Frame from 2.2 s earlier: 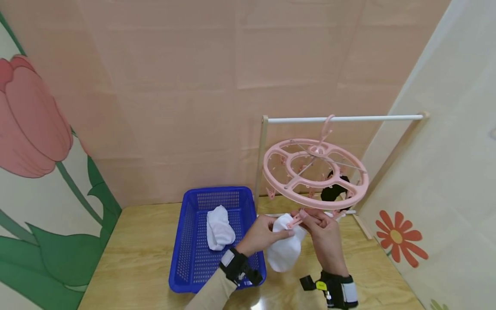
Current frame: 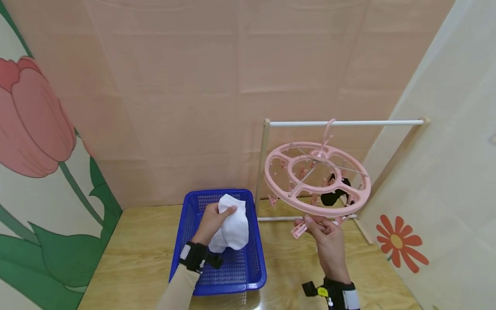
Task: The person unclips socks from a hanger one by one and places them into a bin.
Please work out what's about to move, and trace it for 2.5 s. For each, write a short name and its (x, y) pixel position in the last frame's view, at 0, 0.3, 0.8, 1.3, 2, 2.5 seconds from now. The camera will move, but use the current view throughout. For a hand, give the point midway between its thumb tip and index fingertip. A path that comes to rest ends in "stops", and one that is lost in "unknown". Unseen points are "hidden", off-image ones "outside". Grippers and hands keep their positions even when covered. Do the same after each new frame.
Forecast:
left hand: (248, 209) (249, 212) (248, 214) (246, 216) (237, 218) (232, 213)

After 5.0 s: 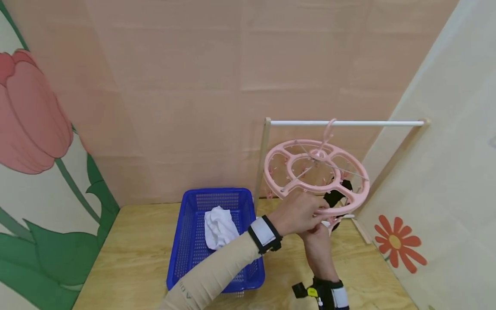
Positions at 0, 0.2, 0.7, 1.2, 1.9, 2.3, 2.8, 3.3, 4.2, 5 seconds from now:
white sock: (325, 225) (325, 225) (325, 225) (325, 225) (325, 225) (325, 225) (325, 225) (325, 225) (325, 225) (291, 233)
left hand: (340, 214) (339, 213) (326, 207) (315, 204) (294, 193) (294, 192) (294, 193) (294, 194) (297, 200) (298, 226)

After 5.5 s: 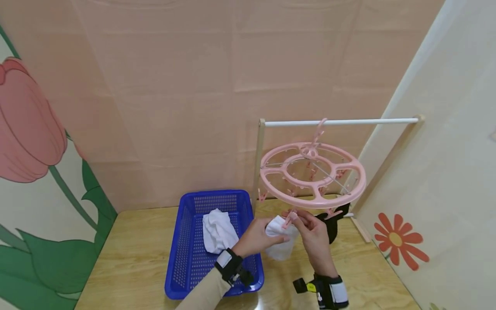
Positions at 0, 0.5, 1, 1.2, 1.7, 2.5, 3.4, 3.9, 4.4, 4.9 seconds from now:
white sock: (281, 239) (280, 242) (281, 244) (281, 244) (280, 243) (274, 239) (254, 223) (238, 221) (226, 226) (218, 231)
left hand: (299, 234) (300, 235) (299, 236) (299, 236) (299, 232) (292, 229) (270, 209) (254, 206) (244, 211) (236, 218)

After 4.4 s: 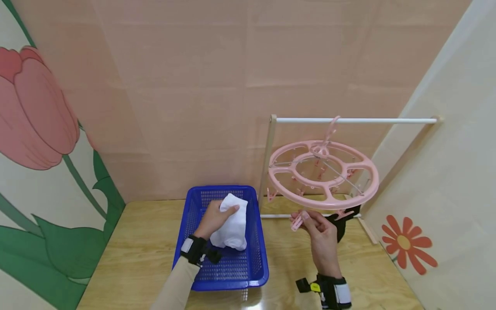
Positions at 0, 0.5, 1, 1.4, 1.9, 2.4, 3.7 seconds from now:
white sock: (232, 221) (224, 227) (218, 229) (217, 229) (216, 230) (217, 232) (219, 235)
left hand: (250, 208) (242, 214) (234, 213) (232, 212) (228, 211) (226, 211) (247, 183)

